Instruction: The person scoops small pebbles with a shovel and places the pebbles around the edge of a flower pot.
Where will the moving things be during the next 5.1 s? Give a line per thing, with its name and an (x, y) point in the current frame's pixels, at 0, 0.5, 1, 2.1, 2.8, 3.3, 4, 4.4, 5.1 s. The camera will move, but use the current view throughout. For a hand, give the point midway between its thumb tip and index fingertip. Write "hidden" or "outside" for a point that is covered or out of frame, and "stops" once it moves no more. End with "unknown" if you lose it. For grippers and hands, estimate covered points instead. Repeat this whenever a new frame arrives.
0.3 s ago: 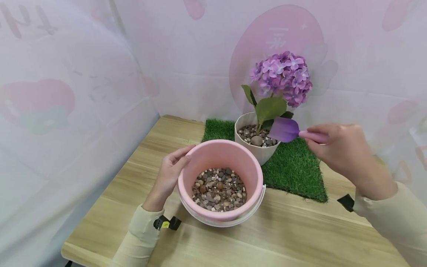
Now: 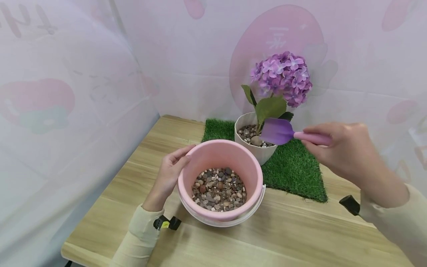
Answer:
small purple shovel with pink handle: (298, 136) (280, 143) (261, 155) (241, 170) (234, 173) (229, 179) (228, 177) (220, 179) (230, 176)
right hand: (294, 138) (277, 146) (259, 158) (237, 170) (230, 175) (227, 178) (221, 176) (213, 178) (227, 177)

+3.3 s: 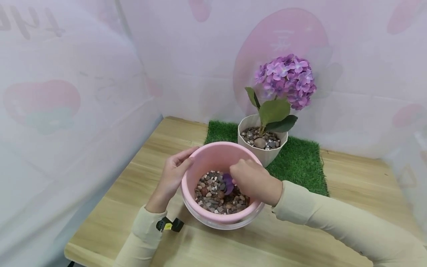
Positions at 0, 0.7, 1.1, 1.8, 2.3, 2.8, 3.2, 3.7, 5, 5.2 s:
small purple shovel with pink handle: (232, 181) (231, 179) (223, 181) (234, 178) (244, 175) (256, 172) (266, 169) (280, 164) (304, 150) (303, 149)
right hand: (230, 180) (225, 178) (216, 180) (231, 179) (243, 176) (255, 173) (264, 171) (280, 165) (303, 150) (303, 149)

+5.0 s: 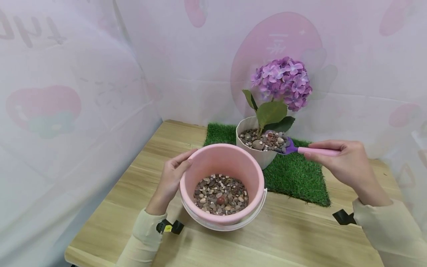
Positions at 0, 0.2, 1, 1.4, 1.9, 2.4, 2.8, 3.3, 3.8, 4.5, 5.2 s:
small purple shovel with pink handle: (300, 150) (300, 149) (289, 144) (284, 143) (283, 144) (283, 144) (288, 140) (290, 138) (297, 138) (301, 137) (284, 147)
right hand: (299, 151) (300, 149) (288, 143) (282, 144) (282, 146) (282, 146) (288, 144) (290, 143) (295, 142) (304, 143) (288, 151)

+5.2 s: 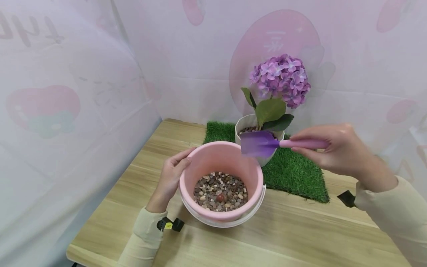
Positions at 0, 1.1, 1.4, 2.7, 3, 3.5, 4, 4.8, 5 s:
small purple shovel with pink handle: (283, 144) (255, 167) (249, 172) (223, 187) (226, 188) (220, 181) (225, 178) (237, 175) (243, 172)
right hand: (287, 148) (252, 168) (248, 168) (219, 185) (224, 189) (213, 179) (220, 179) (236, 178) (242, 176)

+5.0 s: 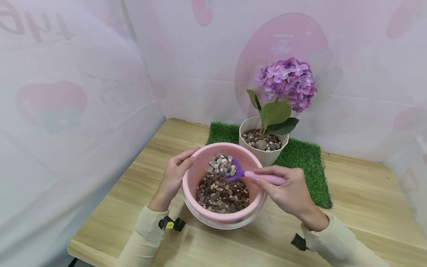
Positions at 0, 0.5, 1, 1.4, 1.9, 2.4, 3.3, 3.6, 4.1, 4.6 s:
small purple shovel with pink handle: (247, 174) (260, 171) (273, 165) (284, 157) (290, 150) (285, 145) (270, 139) (269, 136) (269, 132) (270, 128)
right hand: (246, 178) (259, 174) (273, 168) (285, 160) (291, 152) (283, 145) (266, 137) (266, 134) (266, 128) (266, 124)

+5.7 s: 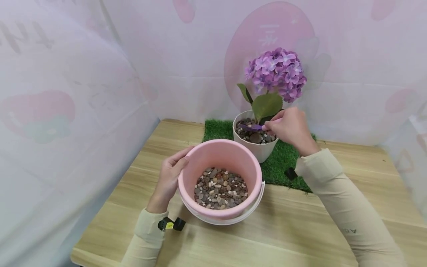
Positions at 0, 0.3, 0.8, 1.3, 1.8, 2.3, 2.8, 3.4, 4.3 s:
small purple shovel with pink handle: (264, 128) (268, 128) (278, 128) (285, 127) (282, 131) (268, 142) (252, 156) (241, 165) (238, 179)
right hand: (260, 126) (264, 125) (272, 127) (280, 127) (278, 132) (265, 145) (246, 160) (237, 169) (234, 175)

